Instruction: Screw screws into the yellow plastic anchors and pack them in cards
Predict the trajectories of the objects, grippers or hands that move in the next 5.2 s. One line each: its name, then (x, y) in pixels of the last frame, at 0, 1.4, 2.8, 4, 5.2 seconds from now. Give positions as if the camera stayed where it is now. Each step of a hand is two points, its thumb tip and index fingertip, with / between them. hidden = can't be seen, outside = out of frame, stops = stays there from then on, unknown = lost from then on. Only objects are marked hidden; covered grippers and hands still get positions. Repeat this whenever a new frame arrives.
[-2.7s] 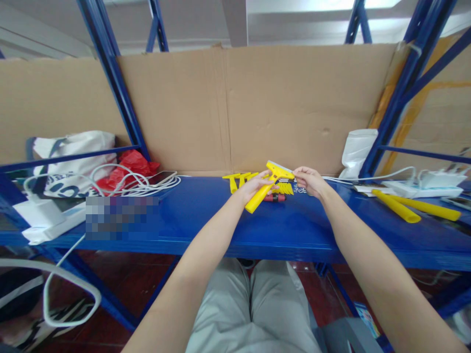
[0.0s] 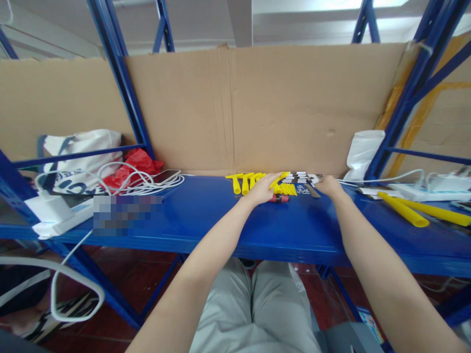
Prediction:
yellow plastic scraper: (276, 181) (283, 182) (277, 186) (281, 180) (233, 179)
small yellow clamp plate: (283, 176) (292, 174) (286, 182) (299, 166) (293, 190)
left hand: (271, 190)/(286, 175) (275, 195)/(291, 184) (270, 192)/(282, 180) (273, 189)/(287, 176) (235, 185)/(235, 182)
right hand: (311, 185)/(312, 185) (293, 178)/(288, 178) (290, 182)/(290, 181) (302, 165)/(304, 168) (294, 173)/(294, 174)

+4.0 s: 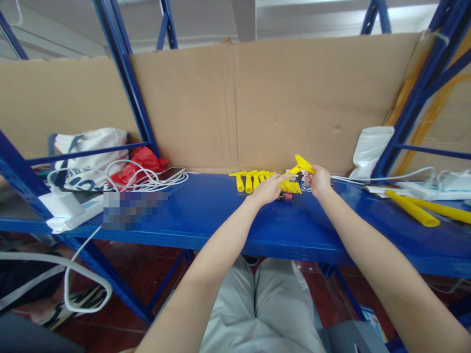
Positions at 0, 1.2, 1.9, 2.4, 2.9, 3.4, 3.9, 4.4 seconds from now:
yellow plastic scraper: (286, 177) (236, 177) (234, 177) (234, 178) (234, 178) (233, 177) stops
small yellow clamp plate: (304, 164) (297, 188) stops
yellow plastic scraper: (408, 207) (408, 207) (408, 207) (408, 207) (401, 201) (395, 196) (372, 177) (318, 148)
black and white packaging card: (377, 190) (377, 190) (377, 190) (377, 190) (378, 190) (378, 190) (357, 164) (308, 132)
left hand: (277, 186)/(292, 174) (238, 183)/(239, 180) (245, 186)/(243, 183) (243, 186)/(244, 181) (244, 186)/(245, 183) (244, 185)/(244, 180) stops
right hand: (307, 163)/(308, 166) (298, 170)/(299, 171) (297, 173)/(297, 173) (300, 172)/(299, 172) (365, 185)/(366, 184) (386, 200)/(398, 196) (370, 180)/(365, 173) (314, 153)/(317, 145)

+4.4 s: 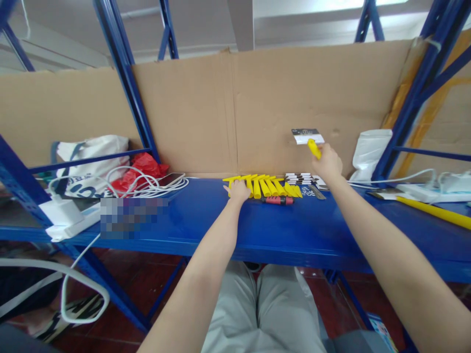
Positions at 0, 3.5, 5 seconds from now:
yellow plastic scraper: (317, 152) (248, 180) (263, 189)
black and white packaging card: (307, 136) (272, 182) hidden
left hand: (244, 188)/(245, 181) (263, 173)/(253, 167) (270, 183)/(262, 172)
right hand: (314, 156)/(317, 149) (284, 182)/(285, 182) unknown

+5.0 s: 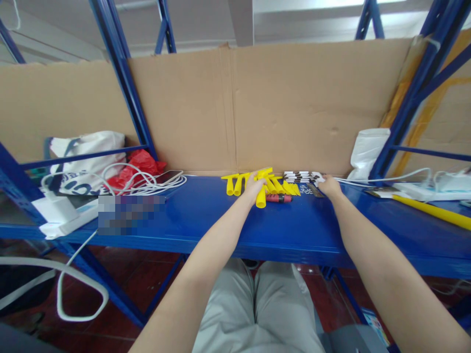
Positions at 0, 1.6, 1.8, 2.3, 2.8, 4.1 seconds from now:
yellow plastic scraper: (261, 187) (255, 194) stops
red and black screwdriver: (274, 198) (298, 169) (298, 166) (299, 166) (299, 165) hidden
left hand: (268, 182)/(260, 170) (262, 187)/(261, 185) stops

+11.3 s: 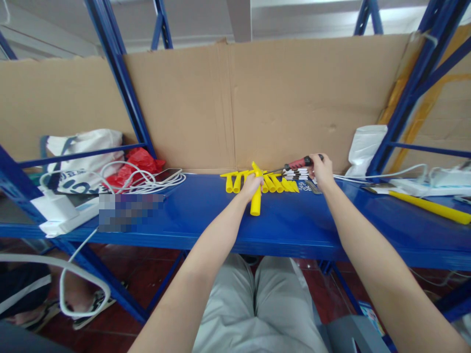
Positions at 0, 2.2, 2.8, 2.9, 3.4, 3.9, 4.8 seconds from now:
yellow plastic scraper: (256, 191) (256, 193) (258, 193) (260, 193) (264, 197) stops
left hand: (262, 184)/(262, 180) (262, 185)/(262, 181) (265, 185)/(266, 183) (267, 187)/(268, 184) (274, 190)/(275, 186) (273, 189)/(274, 187) (276, 184)/(274, 186)

